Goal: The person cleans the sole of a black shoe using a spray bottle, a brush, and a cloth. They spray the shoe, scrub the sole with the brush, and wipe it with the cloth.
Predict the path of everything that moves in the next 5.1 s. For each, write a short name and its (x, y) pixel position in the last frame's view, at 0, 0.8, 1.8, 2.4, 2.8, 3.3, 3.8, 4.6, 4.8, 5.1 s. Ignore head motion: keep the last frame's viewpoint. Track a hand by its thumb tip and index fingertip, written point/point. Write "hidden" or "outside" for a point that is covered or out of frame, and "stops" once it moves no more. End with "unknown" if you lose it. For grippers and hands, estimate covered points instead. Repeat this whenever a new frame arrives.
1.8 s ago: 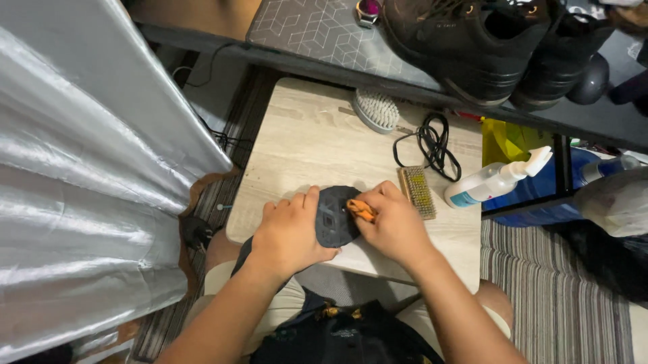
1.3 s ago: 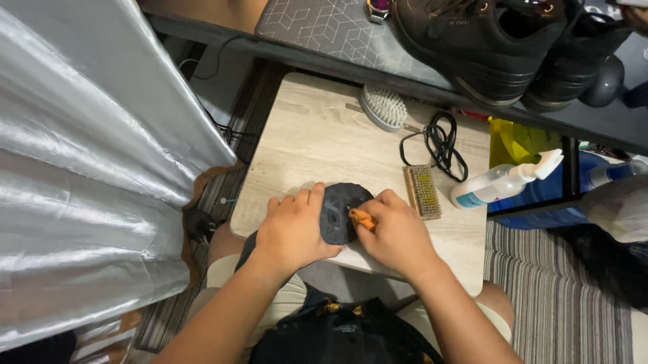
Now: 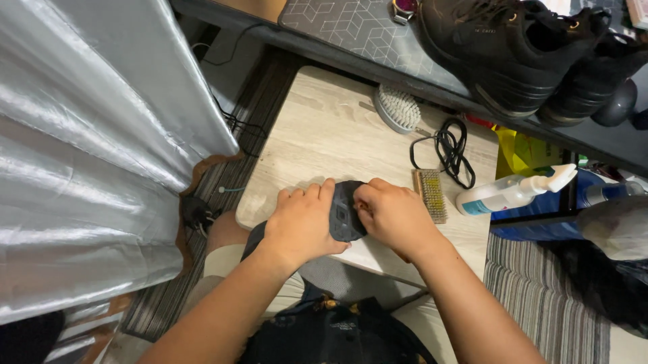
orange cloth: (364, 208) hidden (413, 235) (385, 222) (380, 214) (384, 206) (380, 203) (385, 206) (405, 193) (351, 184)
right hand: (361, 210)/(359, 204) (362, 210)/(360, 205) (399, 192)/(393, 191) (383, 225)/(381, 211) (381, 218)/(377, 197) (377, 204)/(372, 191) (376, 208)/(373, 194) (376, 210)/(377, 202) (404, 177)/(408, 167) (352, 195)/(343, 175)

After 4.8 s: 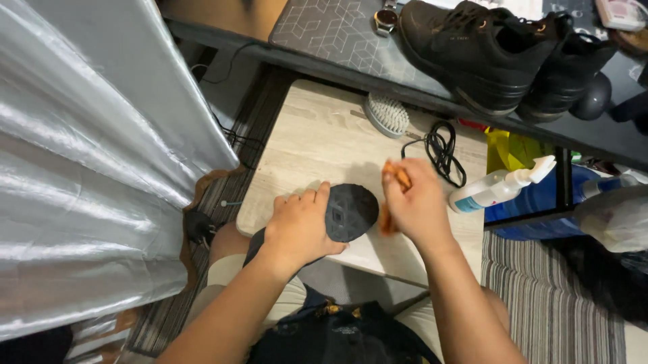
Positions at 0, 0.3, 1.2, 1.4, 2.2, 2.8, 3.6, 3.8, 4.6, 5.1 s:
black shoe with patterned sole: (312, 234) (307, 235) (308, 238) (311, 235) (309, 236) (312, 238) (340, 258) (331, 270) (331, 259) (325, 252)
orange cloth: (393, 192) (340, 186) (332, 186) (359, 221) (349, 183) (380, 239) (378, 229) (380, 208) (368, 213) (357, 208)
left hand: (341, 250)/(322, 182) (340, 245)/(323, 188) (342, 251)/(318, 191) (343, 252)/(319, 183) (344, 257)/(322, 186) (344, 254)/(322, 181) (369, 273)/(350, 210) (361, 281)/(343, 213) (359, 257)/(335, 208) (351, 248)/(325, 202)
right hand: (390, 177)/(394, 167) (342, 196)/(332, 177) (331, 189)/(329, 175) (367, 234)/(360, 205) (356, 199)/(352, 180) (392, 267)/(388, 243) (394, 262)/(381, 228) (396, 223)/(385, 203) (381, 238)/(368, 207) (370, 242)/(357, 213)

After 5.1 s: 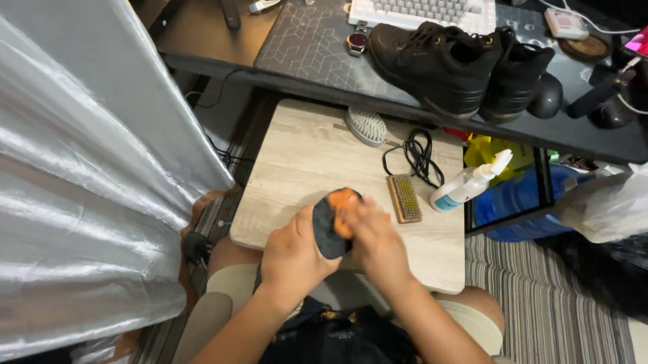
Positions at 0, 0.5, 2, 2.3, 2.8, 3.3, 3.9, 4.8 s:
black shoe with patterned sole: (315, 253) (300, 224) (314, 223) (335, 228) stops
orange cloth: (343, 210) (361, 159) (320, 139) stops
white spray bottle: (467, 185) (467, 185) (467, 185) (470, 180) (397, 294) (365, 294) (370, 288) (371, 289)
left hand: (339, 248)/(311, 206) (330, 224)/(273, 178) (329, 286)/(280, 228) (351, 296)/(301, 235) (357, 300)/(308, 239) stops
right hand: (358, 242)/(343, 214) (358, 177)/(370, 151) (488, 187)/(545, 173) (460, 176)/(495, 149) (399, 290)/(392, 241) (364, 266)/(352, 255) (365, 289)/(358, 258) (360, 282)/(353, 256)

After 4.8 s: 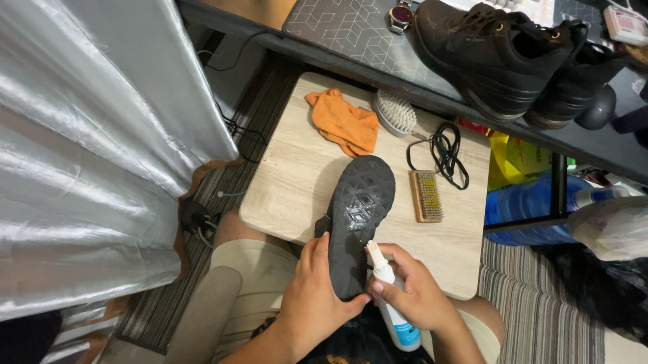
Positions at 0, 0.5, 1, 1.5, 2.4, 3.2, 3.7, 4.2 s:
white spray bottle: (392, 299) (412, 278) (497, 213) (501, 217) stops
wooden scrub brush: (426, 196) (426, 196) (426, 196) (426, 196) (383, 216) (376, 214) (371, 205) (364, 200)
right hand: (373, 285)/(366, 255) (395, 274)/(391, 237) (503, 205)/(534, 183) (417, 234)/(438, 216) (389, 236)/(401, 206) (371, 233)/(363, 205) (366, 222)/(362, 198) (362, 216)/(355, 193)

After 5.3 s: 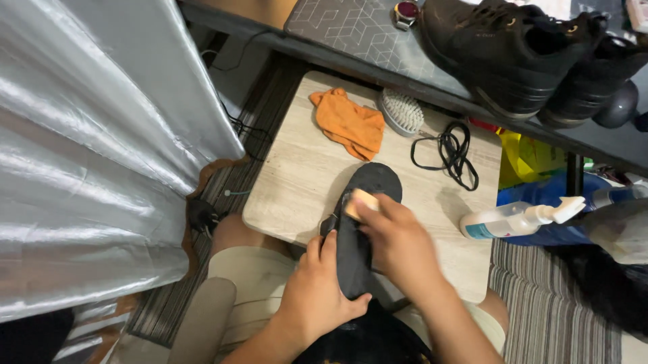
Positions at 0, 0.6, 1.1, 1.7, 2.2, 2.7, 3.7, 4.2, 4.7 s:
black shoe with patterned sole: (360, 230) (363, 223) (363, 194) (356, 208) (358, 210) (370, 234) stops
wooden scrub brush: (370, 210) (410, 230) (395, 234) (384, 234) (401, 219) (403, 221) (399, 218) (379, 210) (354, 196)
left hand: (367, 301)/(330, 228) (329, 277)/(344, 204) (334, 213)/(356, 164) (333, 226)/(354, 183) (349, 234)/(350, 186) (377, 274)/(335, 225) (393, 270)/(334, 223) (387, 269)/(336, 231) (384, 268)/(338, 235)
right hand: (366, 231)/(359, 203) (394, 242)/(410, 214) (369, 271)/(413, 199) (369, 263)/(392, 194) (381, 239)/(414, 188) (387, 243)/(417, 202) (398, 242)/(389, 213) (373, 234)/(368, 206) (351, 218)/(342, 191)

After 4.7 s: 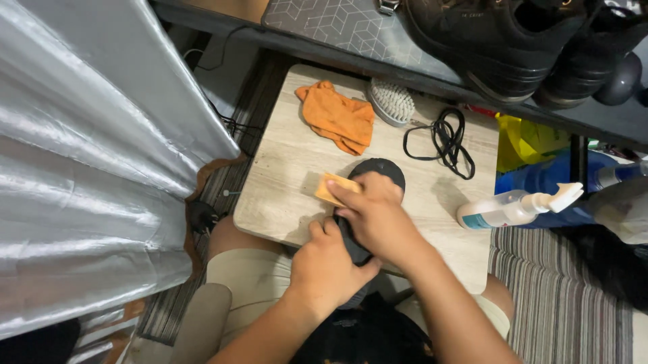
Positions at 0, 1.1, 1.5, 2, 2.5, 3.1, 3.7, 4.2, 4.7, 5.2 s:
wooden scrub brush: (344, 192) (341, 190) (391, 216) (400, 234) (396, 227) (367, 223) (354, 214) (331, 205) (350, 209) (371, 229)
left hand: (378, 264)/(331, 231) (376, 268)/(331, 230) (380, 264)/(329, 224) (380, 265)/(329, 225) (372, 310)/(329, 238) (364, 297)/(329, 239) (363, 297)/(328, 238) (358, 292)/(327, 238) (360, 297)/(329, 238) (362, 297)/(330, 238)
right hand: (343, 214)/(332, 187) (341, 214)/(332, 184) (387, 239)/(383, 208) (396, 258)/(390, 225) (394, 252)/(386, 218) (367, 249)/(361, 218) (354, 241)/(346, 211) (330, 230)/(321, 200) (345, 231)/(338, 202) (370, 252)/(360, 222)

